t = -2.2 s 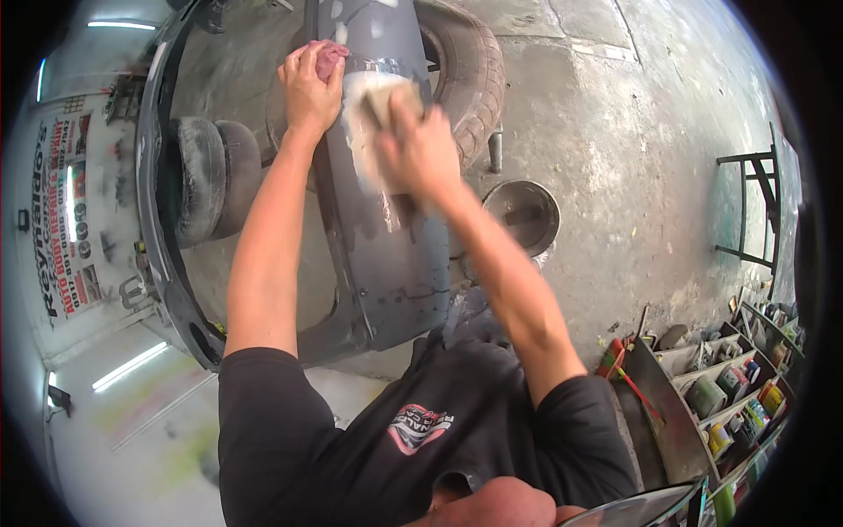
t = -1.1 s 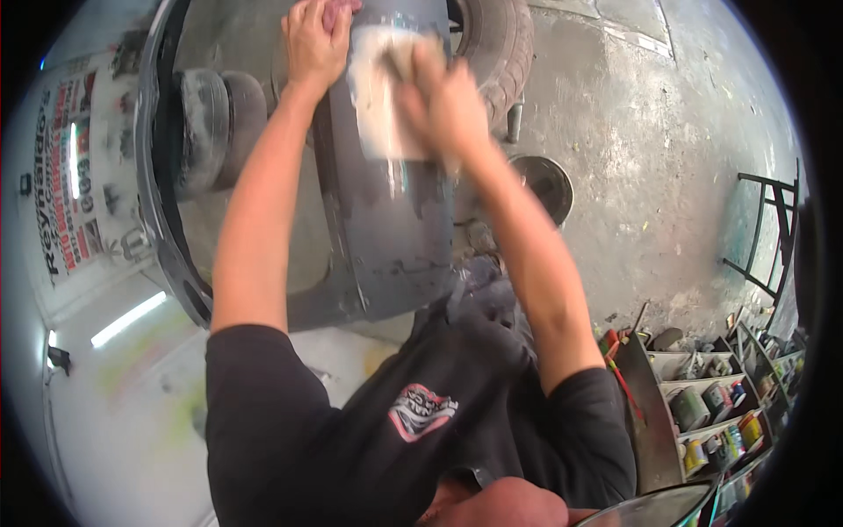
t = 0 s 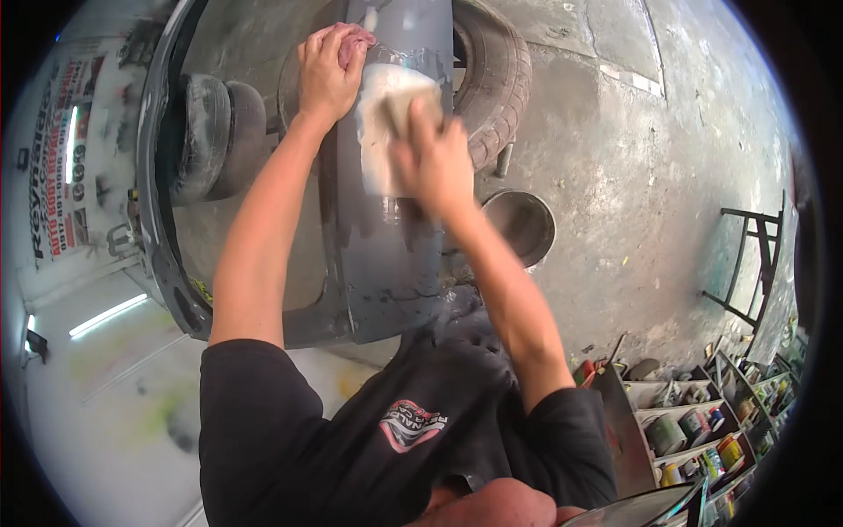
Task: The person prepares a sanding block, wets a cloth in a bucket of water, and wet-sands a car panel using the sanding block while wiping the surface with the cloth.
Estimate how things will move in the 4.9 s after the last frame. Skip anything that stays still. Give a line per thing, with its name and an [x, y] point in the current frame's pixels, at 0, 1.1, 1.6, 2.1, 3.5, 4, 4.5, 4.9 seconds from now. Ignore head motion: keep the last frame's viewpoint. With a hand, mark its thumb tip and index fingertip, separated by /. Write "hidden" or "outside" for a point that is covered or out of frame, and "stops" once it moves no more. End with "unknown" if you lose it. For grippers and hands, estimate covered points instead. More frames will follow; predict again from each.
sanding block wrapped in sandpaper: [418, 126] [401, 163] [415, 132] [436, 89] [393, 167] [392, 182] [399, 186] [397, 173]
pink cloth: [352, 45] [349, 35] [352, 33] [366, 29] [348, 40] stops
left hand: [367, 44]/[360, 30] [357, 33]/[364, 28] [355, 25]/[365, 18] [363, 25]/[365, 16] [340, 32]/[365, 31] [346, 28]/[370, 27] [339, 27]/[356, 25] [350, 33]/[352, 23]
right hand: [399, 149]/[416, 104] [391, 198]/[385, 145] [401, 162]/[395, 108] [414, 107]/[429, 57] [378, 197]/[377, 151] [378, 205]/[378, 156] stops

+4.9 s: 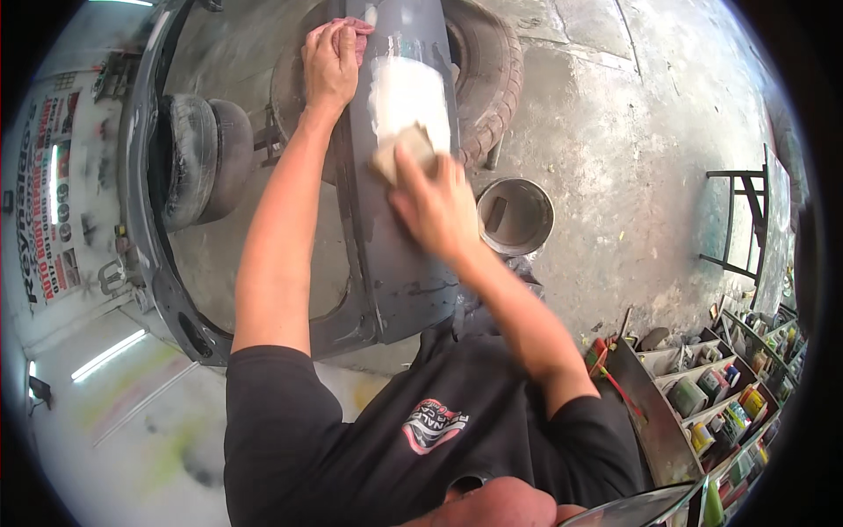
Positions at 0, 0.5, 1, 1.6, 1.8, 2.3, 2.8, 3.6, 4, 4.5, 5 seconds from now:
sanding block wrapped in sandpaper: [412, 163] [438, 82] [428, 69] [412, 158] [435, 91] [418, 169] [417, 152] [428, 79] [420, 195] [420, 184] [427, 161]
pink cloth: [352, 41] [361, 33] [369, 33] [364, 37] [362, 32] [360, 34] [352, 44] [357, 46] [349, 46] [353, 41] [356, 38]
left hand: [353, 31]/[353, 22] [379, 34]/[365, 20] [358, 18]/[373, 17] [359, 24]/[369, 22] [364, 22]/[375, 19] [366, 21]/[374, 22] [383, 42]/[360, 36] [382, 45]/[361, 30] [372, 45]/[354, 31] [376, 43]/[356, 28] [379, 39]/[358, 24]
right hand: [398, 197]/[399, 148] [417, 85]/[436, 61] [407, 74]/[419, 42] [405, 190]/[398, 138] [415, 102]/[431, 64] [405, 196]/[404, 152] [401, 182]/[409, 132] [406, 87]/[427, 50] [402, 228]/[408, 170] [405, 207]/[410, 152] [408, 193]/[420, 136]

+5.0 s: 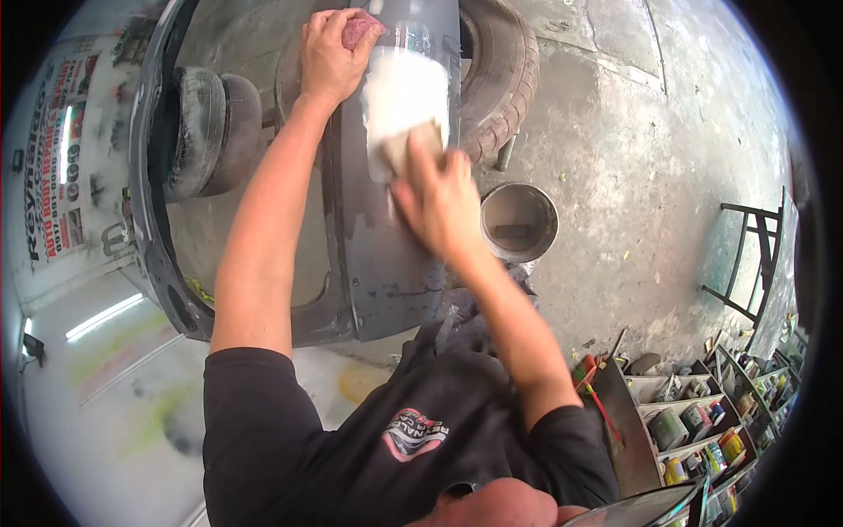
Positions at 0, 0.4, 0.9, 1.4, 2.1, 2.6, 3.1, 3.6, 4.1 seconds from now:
sanding block wrapped in sandpaper: [419, 161] [413, 182] [417, 188] [419, 179] [437, 86] [425, 107] [418, 140] [423, 164] [424, 166]
pink cloth: [358, 29] [354, 31] [358, 30] [351, 30] [358, 31] [351, 35] stops
left hand: [382, 31]/[362, 15] [380, 32]/[358, 15] [380, 28]/[364, 14] [377, 28]/[362, 16] [381, 31]/[365, 19] [371, 35]/[357, 22] [361, 35]/[349, 23] [367, 34]/[352, 22] [370, 34]/[356, 21]
right hand: [397, 191]/[413, 135] [396, 206]/[407, 153] [400, 220]/[407, 167] [397, 210]/[412, 152] [416, 97]/[446, 70] [407, 123]/[437, 88] [399, 155]/[431, 116] [404, 187]/[435, 143] [401, 192]/[438, 145]

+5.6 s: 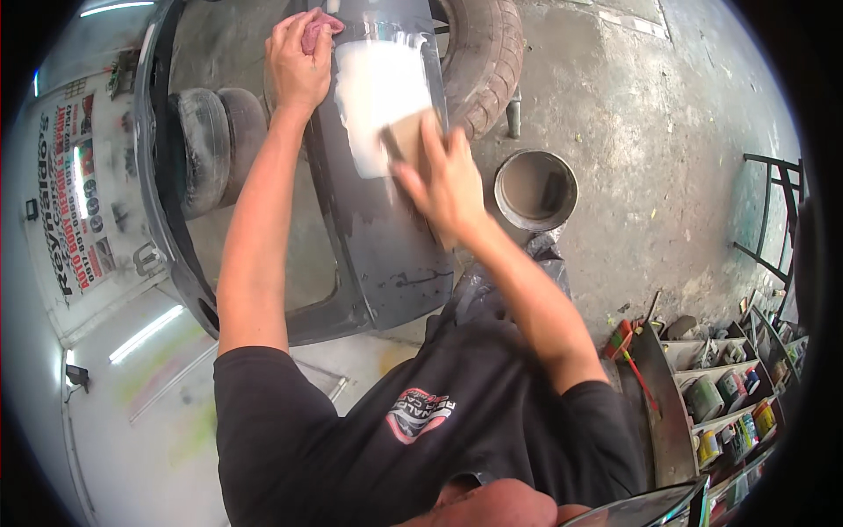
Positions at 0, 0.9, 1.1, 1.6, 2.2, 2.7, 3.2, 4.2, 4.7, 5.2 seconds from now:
sanding block wrapped in sandpaper: [418, 148] [407, 172] [437, 53] [433, 61] [397, 145] [401, 160] [401, 172] [409, 129] [413, 98] [424, 69]
pink cloth: [317, 32] [324, 32] [342, 23] [335, 29] [331, 34] [327, 27] [329, 30] [320, 29] [319, 26] [327, 23]
left hand: [329, 27]/[321, 14] [327, 24]/[316, 12] [345, 13]/[336, 1] [343, 16]/[335, 6] [326, 18]/[321, 11] [322, 15]/[324, 13] [317, 15]/[326, 16] [331, 19]/[330, 15] [326, 16]/[319, 9] [336, 13]/[329, 6]
right hand: [400, 170]/[428, 115] [399, 207]/[382, 158] [413, 53]/[425, 15] [406, 62]/[424, 23] [385, 164]/[372, 108] [389, 176]/[371, 124] [396, 188]/[376, 137] [395, 155]/[394, 108] [393, 116]/[400, 65] [402, 70]/[416, 29]

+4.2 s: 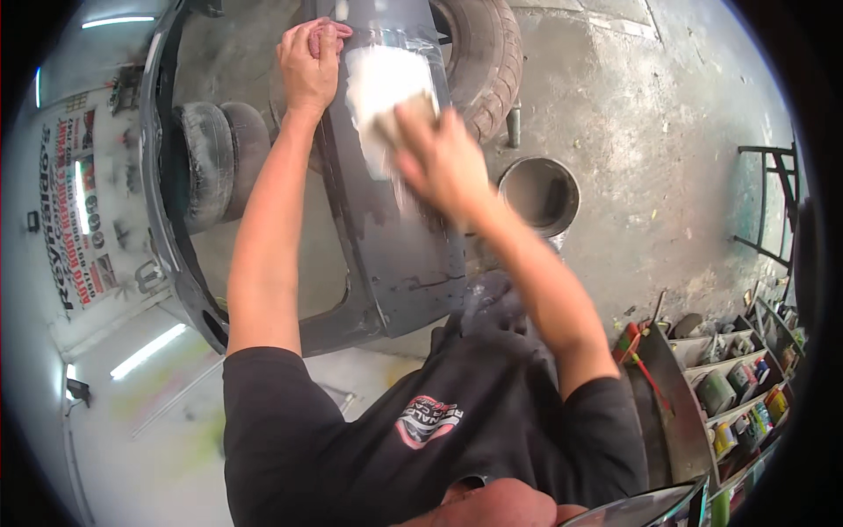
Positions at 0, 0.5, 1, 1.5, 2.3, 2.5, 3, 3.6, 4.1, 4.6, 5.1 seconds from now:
sanding block wrapped in sandpaper: [414, 134] [417, 105] [426, 77] [418, 60] [409, 139] [425, 80] [414, 97] [431, 172] [439, 176] [527, 236] [551, 242]
pink cloth: [325, 38] [325, 36] [332, 33] [333, 35] [327, 36] [333, 40] [327, 42] [326, 42] [323, 42] [345, 72] [423, 237]
left hand: [336, 28]/[334, 26] [331, 25]/[324, 19] [341, 23]/[334, 16] [342, 23]/[343, 24] [335, 25]/[326, 20] [345, 26]/[347, 27] [335, 31]/[336, 30] [336, 31]/[335, 29] [338, 39]/[319, 23] [366, 70]/[366, 50] [452, 244]/[453, 232]
right hand: [401, 160]/[399, 114] [398, 122]/[403, 73] [405, 78]/[417, 39] [398, 67]/[407, 32] [399, 168]/[397, 116] [409, 87]/[434, 48] [402, 113]/[427, 73] [417, 203]/[441, 145] [427, 199]/[450, 146] [517, 219]/[535, 188] [573, 207]/[544, 204]

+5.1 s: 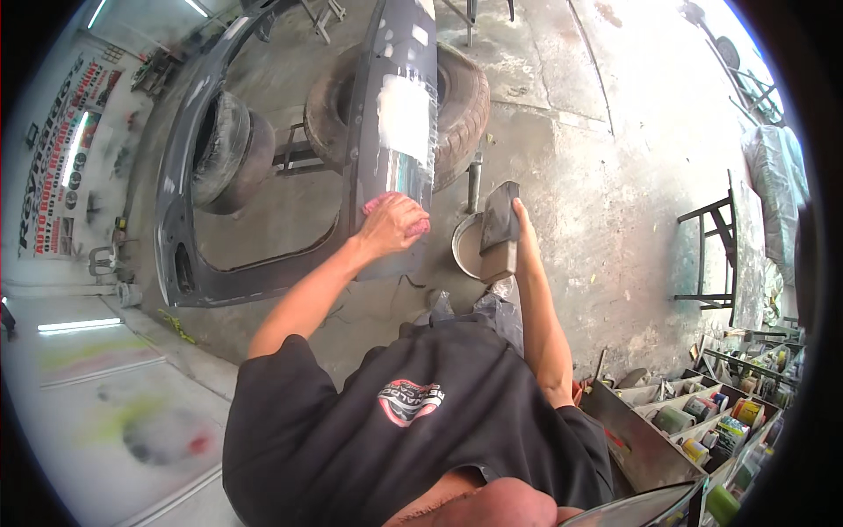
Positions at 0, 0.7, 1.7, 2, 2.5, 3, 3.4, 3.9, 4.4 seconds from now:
sanding block wrapped in sandpaper: [499, 231] [495, 209] [470, 182] [493, 196] [487, 282] [478, 257] [483, 265] [491, 277] [514, 206]
pink cloth: [399, 216] [467, 224] [453, 216] [476, 219] [476, 272] [464, 259] [470, 267] [477, 278] [435, 158]
left hand: [421, 226]/[424, 214] [470, 227]/[493, 172] [441, 180]/[460, 170] [475, 187]/[485, 191] [480, 254]/[474, 258] [468, 259]/[463, 253] [454, 274]/[449, 273] [469, 260]/[478, 272] [420, 149]/[423, 150]
right hand: [516, 199]/[494, 203] [502, 162]/[474, 168] [495, 214]/[491, 172] [494, 224]/[509, 185] [487, 261]/[490, 263] [471, 250]/[486, 248] [460, 264]/[462, 271] [497, 262]/[490, 266] [515, 187]/[507, 185]

